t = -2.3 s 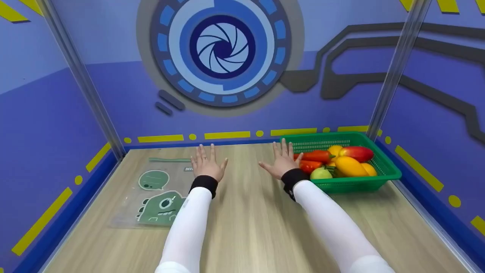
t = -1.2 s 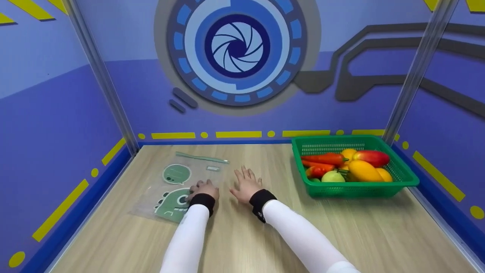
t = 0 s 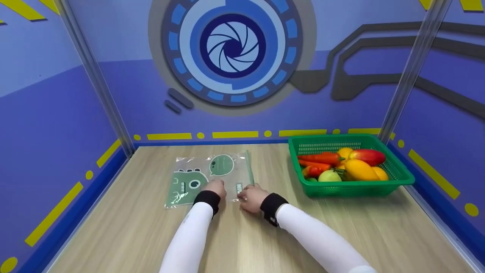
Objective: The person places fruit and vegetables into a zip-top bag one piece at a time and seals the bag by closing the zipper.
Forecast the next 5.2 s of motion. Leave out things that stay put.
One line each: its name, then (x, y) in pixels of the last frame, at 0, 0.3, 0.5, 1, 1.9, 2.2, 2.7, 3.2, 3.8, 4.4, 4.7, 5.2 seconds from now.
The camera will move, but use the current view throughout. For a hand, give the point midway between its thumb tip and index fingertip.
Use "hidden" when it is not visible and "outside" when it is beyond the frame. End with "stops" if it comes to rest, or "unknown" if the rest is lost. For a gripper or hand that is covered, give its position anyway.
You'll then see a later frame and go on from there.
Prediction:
clear zip-top bag with green dinosaur print: (210, 179) (208, 179) (208, 180) (208, 182) (208, 183) (208, 183) (213, 186) (216, 185) (221, 181) stops
left hand: (226, 193) (227, 190) (228, 191) (235, 188) (247, 188) (248, 185) (249, 179) (237, 164) (229, 166) (233, 167) stops
right hand: (242, 203) (240, 207) (240, 207) (247, 190) (255, 186) (255, 183) (253, 185) (260, 187) (265, 187) (261, 181) (281, 172) (304, 184)

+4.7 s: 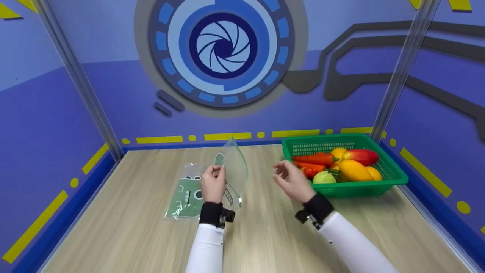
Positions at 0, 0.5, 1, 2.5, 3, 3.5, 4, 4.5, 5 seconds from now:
green plastic basket: (342, 166) (342, 166) (332, 169) (290, 174) stops
yellow mango: (355, 171) (355, 171) (355, 171) (355, 171) (355, 171) (355, 171) (298, 179) (298, 178) (296, 174)
right hand: (276, 175) (299, 186) (285, 189) (243, 202) (242, 199) (282, 163) (290, 173) (295, 179) (295, 175)

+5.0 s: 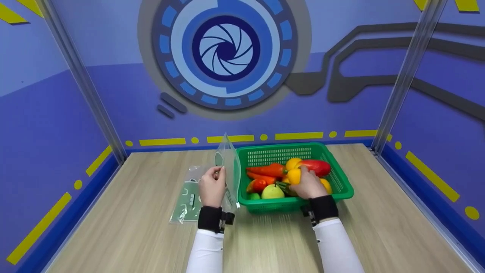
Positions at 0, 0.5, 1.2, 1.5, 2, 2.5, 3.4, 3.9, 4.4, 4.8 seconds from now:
yellow mango: (299, 178) (293, 169) (265, 163) (252, 168) (241, 174) (238, 174) hidden hidden hidden hidden
right hand: (298, 179) (293, 167) (263, 160) (253, 164) (242, 173) (243, 174) (236, 176) (236, 176) (241, 171) (256, 165)

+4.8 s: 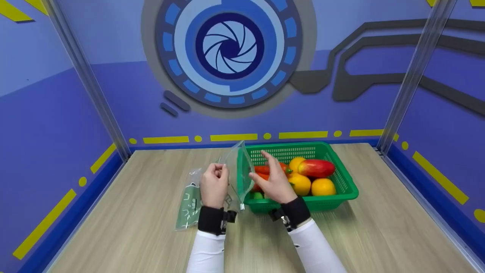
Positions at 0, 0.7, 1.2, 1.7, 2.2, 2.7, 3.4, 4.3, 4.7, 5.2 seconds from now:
red and yellow mango: (317, 168) (317, 168) (314, 168) (311, 166) (308, 163) (300, 155) (277, 152) (244, 172) (239, 176) hidden
right hand: (259, 164) (306, 158) (312, 155) (310, 170) (309, 166) (301, 159) (276, 156) (245, 176) (242, 179) (235, 183)

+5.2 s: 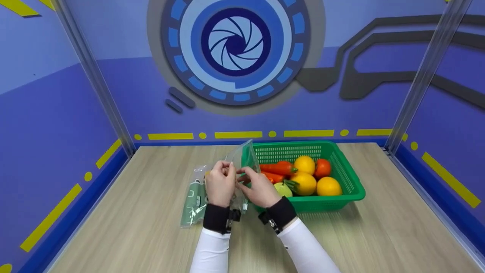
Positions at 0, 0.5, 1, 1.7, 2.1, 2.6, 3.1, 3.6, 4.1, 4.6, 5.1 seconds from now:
large orange carrot: (277, 168) (277, 168) (277, 168) (277, 168) (277, 168) (277, 168) (277, 168) (269, 178) (271, 175) (272, 167) (277, 150)
right hand: (239, 181) (240, 179) (257, 191) (262, 214) (259, 220) (260, 191) (280, 163) (278, 177) (280, 174) (280, 167) (288, 152)

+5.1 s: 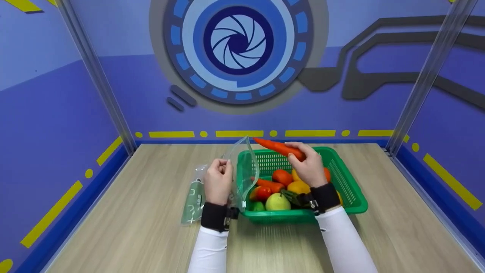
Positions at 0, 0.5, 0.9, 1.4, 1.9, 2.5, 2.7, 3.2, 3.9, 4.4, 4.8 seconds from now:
large orange carrot: (281, 149) (268, 161) (247, 170) (240, 177) (238, 179) hidden hidden hidden hidden hidden hidden
right hand: (290, 152) (278, 164) (256, 173) (245, 176) (246, 182) (242, 181) (251, 176) (288, 159) (284, 172) (275, 183) (273, 189)

